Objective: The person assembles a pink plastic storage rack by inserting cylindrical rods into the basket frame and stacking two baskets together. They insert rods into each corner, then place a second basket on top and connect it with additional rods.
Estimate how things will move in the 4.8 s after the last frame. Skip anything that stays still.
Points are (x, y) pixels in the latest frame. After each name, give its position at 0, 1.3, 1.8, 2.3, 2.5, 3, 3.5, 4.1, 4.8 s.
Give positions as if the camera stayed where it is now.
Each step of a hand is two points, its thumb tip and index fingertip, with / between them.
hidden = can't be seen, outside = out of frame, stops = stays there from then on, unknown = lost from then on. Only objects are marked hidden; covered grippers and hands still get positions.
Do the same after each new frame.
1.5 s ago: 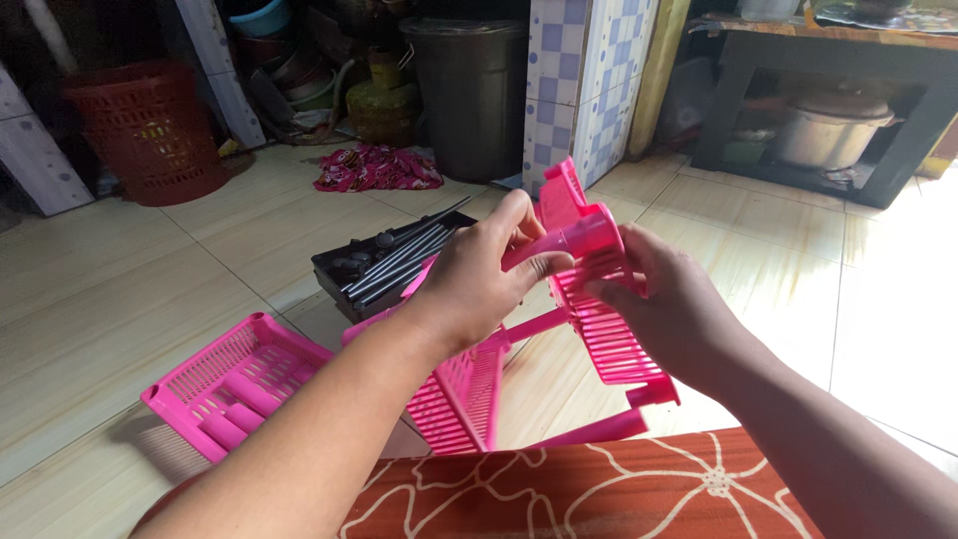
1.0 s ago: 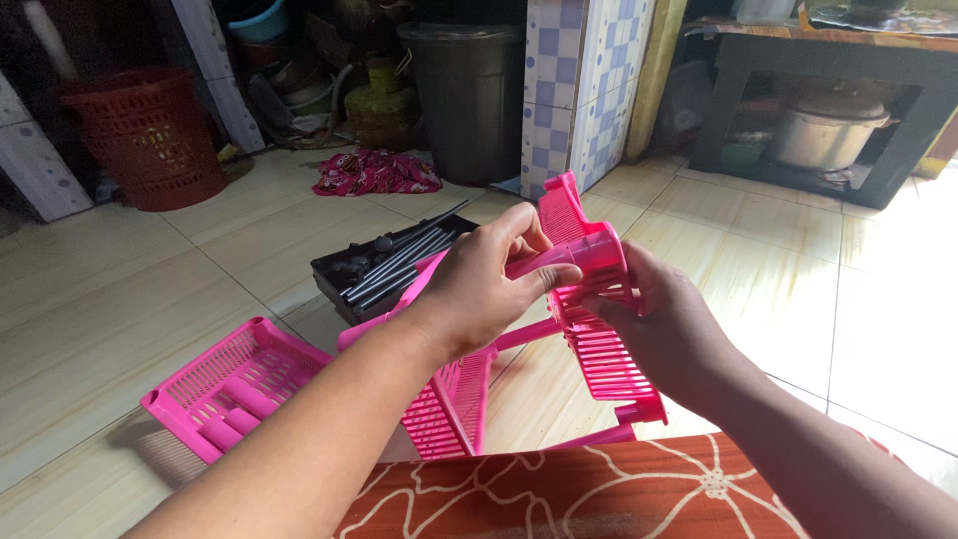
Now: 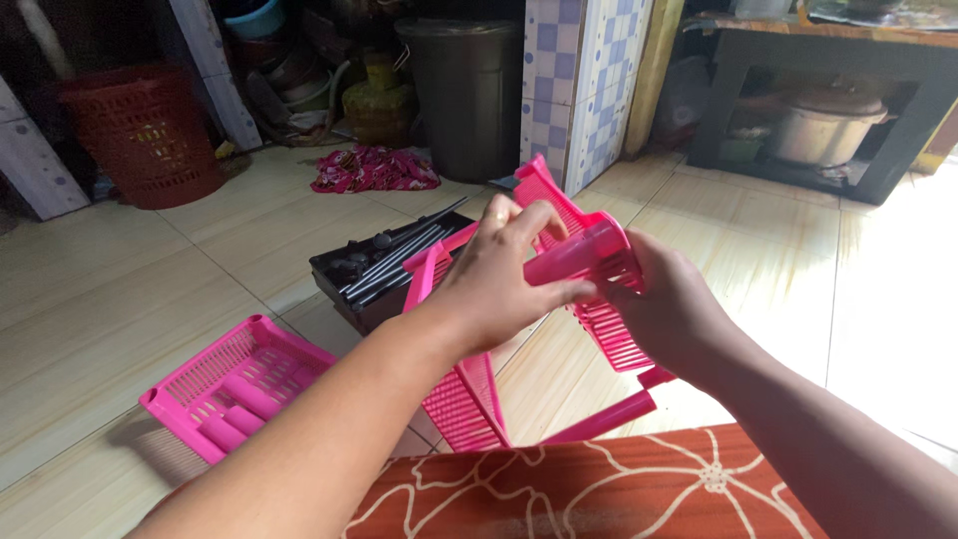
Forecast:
pink two-tier plastic basket rack: (527, 314) (541, 312) (551, 307) (552, 306) (538, 305) (541, 316) (528, 316) (525, 333) (509, 339)
left hand: (596, 293)/(560, 237) (561, 269)/(557, 264) (560, 259)/(544, 252) (529, 225)/(521, 245) (496, 208)/(498, 233) (510, 231)/(507, 240) (551, 292)/(533, 267) (552, 310)/(534, 283) (522, 311)/(506, 291)
right hand: (597, 285)/(599, 263) (567, 264)/(622, 203) (599, 240)/(629, 182) (664, 192)/(652, 177) (701, 214)/(670, 223) (646, 261)/(639, 253) (631, 219)/(621, 225) (632, 240)/(617, 253) (590, 254)/(583, 269)

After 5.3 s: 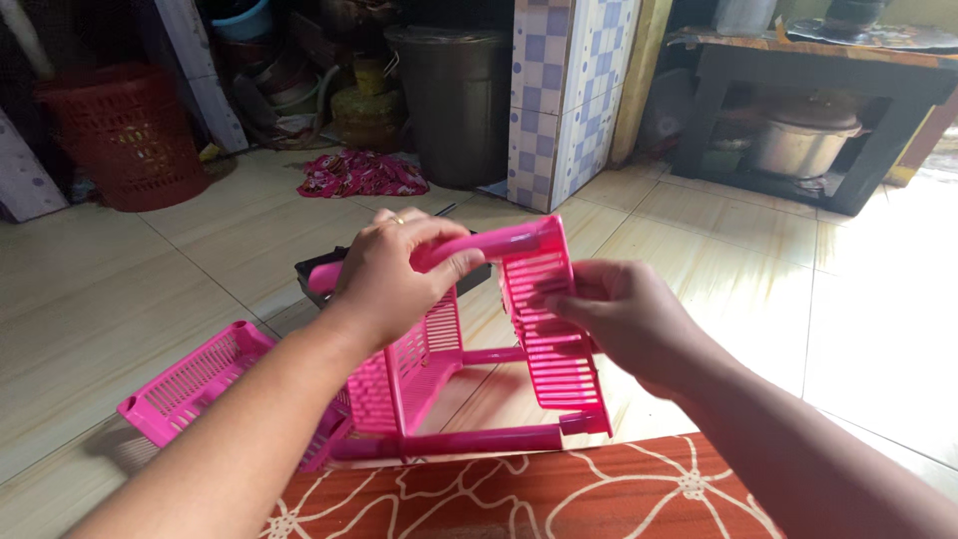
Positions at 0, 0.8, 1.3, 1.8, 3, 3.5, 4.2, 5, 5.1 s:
pink two-tier plastic basket rack: (461, 338) (450, 265) (457, 237) (489, 316) (491, 312) (488, 316) (484, 315) (467, 335) (467, 338)
left hand: (477, 261)/(462, 241) (523, 377)/(519, 360) (533, 286)/(524, 254) (532, 303)/(520, 259) (549, 299)/(512, 277) (557, 301)/(518, 281) (566, 294)/(520, 279) (519, 243)/(508, 247) (513, 240)/(502, 246)
right hand: (545, 297)/(530, 286) (565, 206)/(545, 222) (597, 241)/(579, 240) (582, 283)/(595, 221) (621, 264)/(591, 242) (613, 270)/(600, 282) (608, 269)/(615, 285) (536, 257)/(520, 275) (534, 260)/(520, 280)

